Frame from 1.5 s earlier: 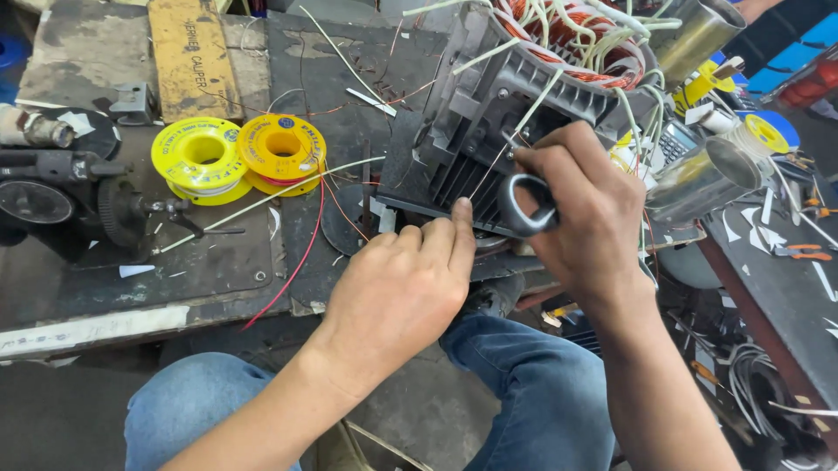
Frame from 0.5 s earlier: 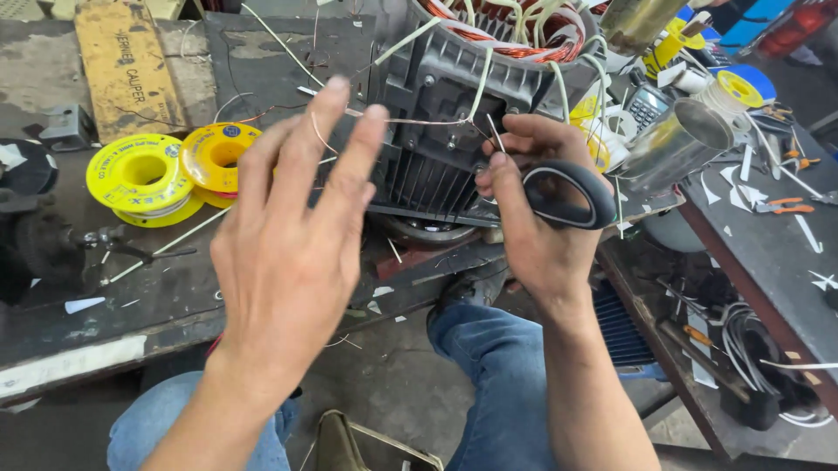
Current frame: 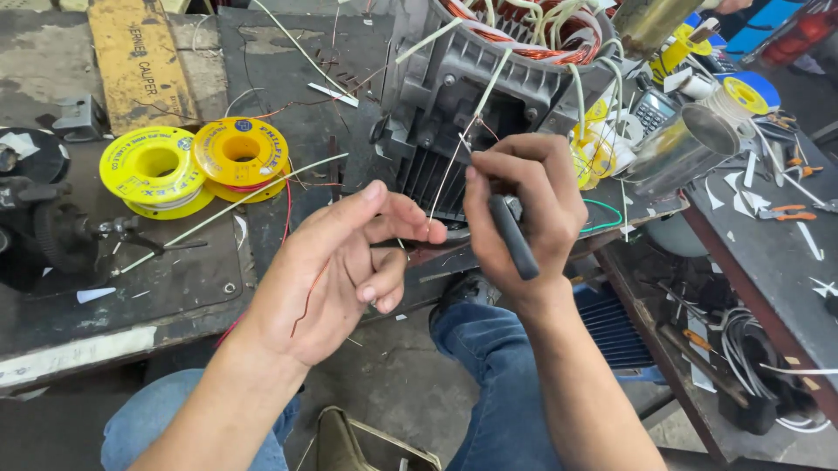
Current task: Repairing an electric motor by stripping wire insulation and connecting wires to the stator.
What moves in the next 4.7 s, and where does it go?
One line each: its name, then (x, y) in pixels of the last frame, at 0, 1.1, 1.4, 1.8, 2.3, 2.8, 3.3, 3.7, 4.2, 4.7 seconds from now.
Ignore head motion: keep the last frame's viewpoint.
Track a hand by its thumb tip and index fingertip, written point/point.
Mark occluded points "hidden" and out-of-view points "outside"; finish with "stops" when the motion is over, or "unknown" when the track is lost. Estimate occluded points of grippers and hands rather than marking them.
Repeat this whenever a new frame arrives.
black and grey handled scissors: (507, 222) (487, 202) (484, 209) (461, 239) (569, 204) (519, 279) (490, 304) (476, 308) (463, 296) (483, 234)
copper wire lead with white sleeve: (449, 170) (442, 175) (436, 174) (437, 176) (442, 163) (427, 164) (443, 166) (430, 172) (472, 164) (447, 138)
left hand: (377, 190)/(420, 222) (371, 207)/(390, 238) (423, 260)/(411, 258) (409, 284)/(417, 262) (390, 284)/(405, 272) (393, 273)/(385, 191) (412, 254)/(420, 176) (356, 168)/(361, 174) (473, 162)/(482, 183) (425, 170)/(441, 176)
right hand: (477, 164)/(477, 162) (486, 144)/(483, 138) (480, 154)/(476, 144) (460, 188)/(452, 172) (530, 144)/(548, 130) (487, 234)/(478, 203) (453, 263)/(443, 224) (420, 290)/(423, 283) (411, 304)/(415, 313) (475, 175)/(469, 165)

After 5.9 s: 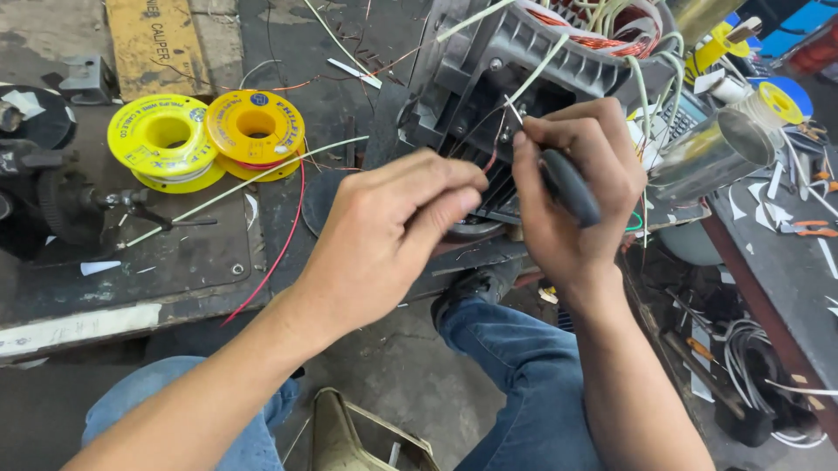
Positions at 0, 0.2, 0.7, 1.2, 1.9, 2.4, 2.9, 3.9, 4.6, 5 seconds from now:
black and grey handled scissors: (560, 181) (593, 172) (569, 183) (564, 215) (619, 198) (495, 219) (527, 188) (481, 247) (539, 230) (552, 225)
copper wire lead with white sleeve: (496, 144) (517, 140) (492, 156) (495, 155) (482, 131) (462, 126) (469, 129) (476, 136) (507, 145) (497, 139)
left hand: (475, 197)/(486, 184) (498, 228)/(512, 230) (458, 242)/(467, 236) (463, 243)/(468, 230) (440, 189)/(471, 197) (409, 179)/(430, 167) (409, 187)/(433, 175) (439, 214)/(455, 213) (486, 218)/(473, 224) (385, 162)/(428, 125)
right hand: (525, 127)/(532, 140) (527, 138)/(545, 139) (539, 141)/(544, 142) (515, 182)/(517, 181) (606, 114)/(618, 120) (481, 150)/(480, 146) (506, 129)/(508, 140) (477, 221)/(472, 183) (534, 152)/(558, 113) (546, 164)/(567, 124)

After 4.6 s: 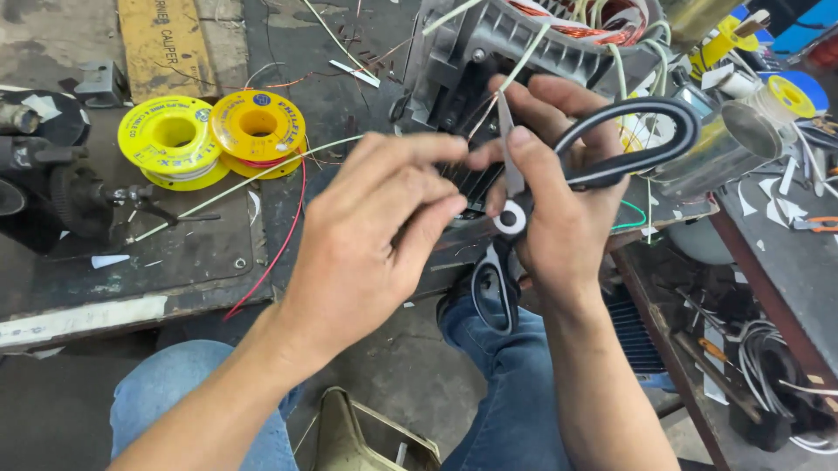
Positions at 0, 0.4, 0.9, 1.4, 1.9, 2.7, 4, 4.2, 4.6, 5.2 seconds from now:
black and grey handled scissors: (521, 209) (537, 206) (546, 233) (537, 162) (552, 168) (540, 175) (535, 207) (527, 210) (513, 219) (566, 210)
copper wire lead with white sleeve: (481, 122) (481, 122) (488, 129) (468, 129) (470, 132) (464, 142) (459, 141) (461, 143) (454, 139) (489, 122)
left hand: (462, 193)/(450, 200) (372, 145)/(412, 108) (454, 199)/(474, 195) (439, 191)/(469, 182) (442, 196)/(472, 186) (415, 190)/(444, 181) (439, 208)/(456, 202) (441, 212)/(459, 202) (433, 205)/(449, 193) (443, 190)/(468, 142)
right hand: (514, 132)/(537, 93) (528, 145)/(550, 106) (494, 169)/(505, 166) (504, 107)/(505, 115) (512, 119)/(517, 125) (509, 126)/(509, 134) (487, 155)/(496, 159) (487, 150)/(494, 156) (469, 170)/(479, 173) (521, 159)/(535, 164)

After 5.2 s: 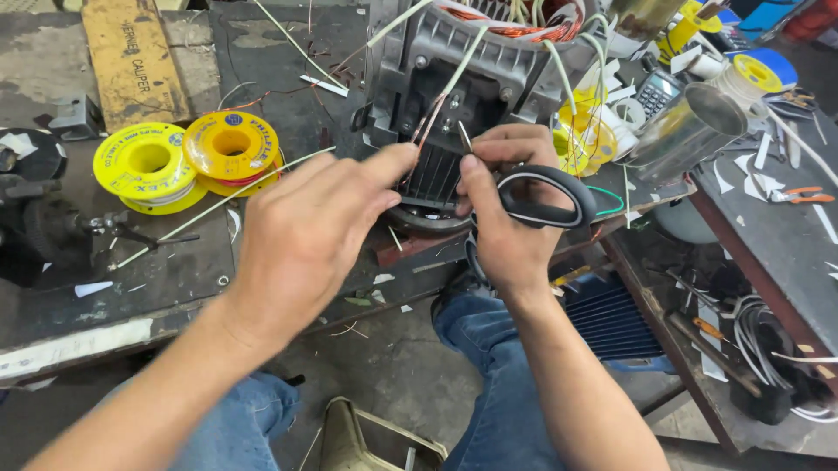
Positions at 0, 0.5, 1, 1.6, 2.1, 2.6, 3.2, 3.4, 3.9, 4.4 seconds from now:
black and grey handled scissors: (517, 203) (514, 199) (487, 199) (435, 195) (478, 169) (495, 174) (448, 187) (455, 167) (469, 167) (460, 183)
copper wire lead with white sleeve: (429, 124) (441, 134) (397, 109) (390, 112) (405, 119) (403, 117) (404, 118) (405, 126) (408, 127) (400, 129)
left hand: (396, 192)/(410, 145) (397, 218)/(403, 213) (345, 130)/(361, 139) (354, 147)/(380, 153) (374, 161)/(401, 167) (365, 162)/(392, 171) (373, 168)/(396, 183) (390, 184)/(399, 186) (399, 196)/(394, 184) (355, 161)/(387, 167)
right hand: (470, 157)/(483, 161) (469, 156)/(481, 160) (449, 146)/(455, 145) (405, 136)/(407, 140) (441, 122)/(442, 134) (453, 130)/(456, 140) (416, 140)/(421, 146) (431, 127)/(436, 137) (441, 124)/(446, 138) (424, 135)/(426, 145)

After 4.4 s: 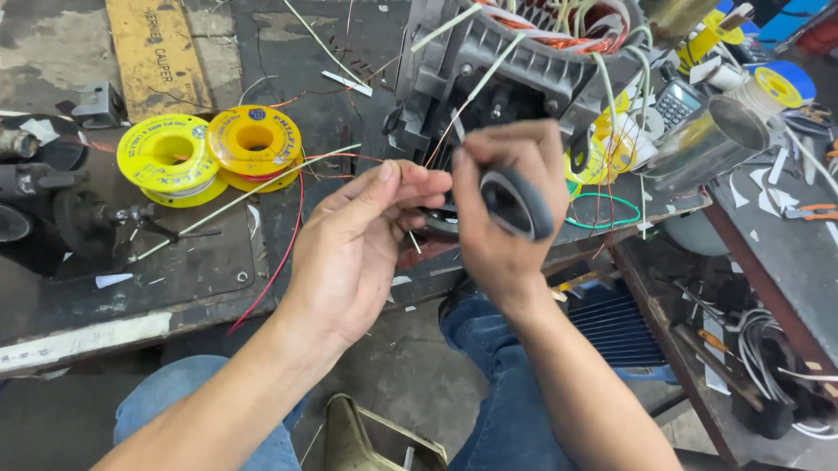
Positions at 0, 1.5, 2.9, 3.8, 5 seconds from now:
black and grey handled scissors: (500, 196) (493, 220) (531, 213) (492, 205) (472, 203)
copper wire lead with white sleeve: (441, 140) (466, 127) (457, 131) (456, 127) (447, 148)
left hand: (394, 170)/(425, 177) (384, 51)/(401, 65) (419, 174)/(449, 162) (421, 182)/(455, 153) (378, 209)/(409, 180)
right hand: (467, 147)/(469, 158) (472, 162)/(508, 105) (495, 151)/(493, 148) (477, 146)/(475, 137) (480, 165)/(473, 132)

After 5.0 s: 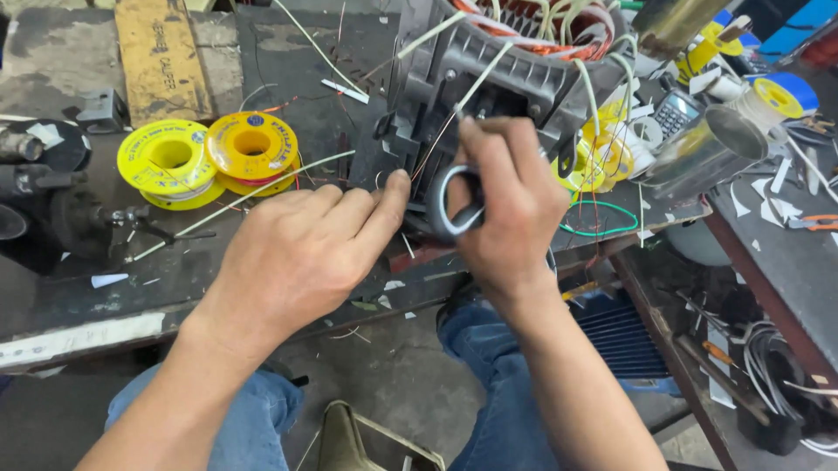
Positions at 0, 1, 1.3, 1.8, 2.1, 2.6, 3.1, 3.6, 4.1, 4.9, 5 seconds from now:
black and grey handled scissors: (458, 199) (517, 160) (533, 163) (516, 210) (526, 203) (527, 207) (542, 190) (447, 232) (470, 188) (468, 199) (496, 182)
copper wire lead with white sleeve: (433, 144) (445, 143) (446, 147) (491, 152) (504, 145) (481, 169) (455, 128) (440, 134) (429, 135) (428, 138) (438, 144)
left hand: (364, 204)/(395, 176) (385, 228)/(414, 184) (376, 239)/(409, 192) (475, 246)/(474, 248) (484, 244)/(534, 206) (437, 258)/(450, 252) (406, 159)/(403, 154) (386, 167)/(404, 177) (387, 169)/(406, 176) (390, 176)/(406, 182) (415, 191)/(420, 199)
right hand: (467, 161)/(459, 127) (484, 135)/(472, 131) (487, 132)/(480, 134) (506, 151)/(538, 93) (490, 167)/(505, 119) (487, 166)/(492, 150) (482, 170)/(486, 160) (450, 171)/(446, 158) (465, 131)/(466, 132) (460, 145)/(463, 142) (468, 138)/(471, 139)

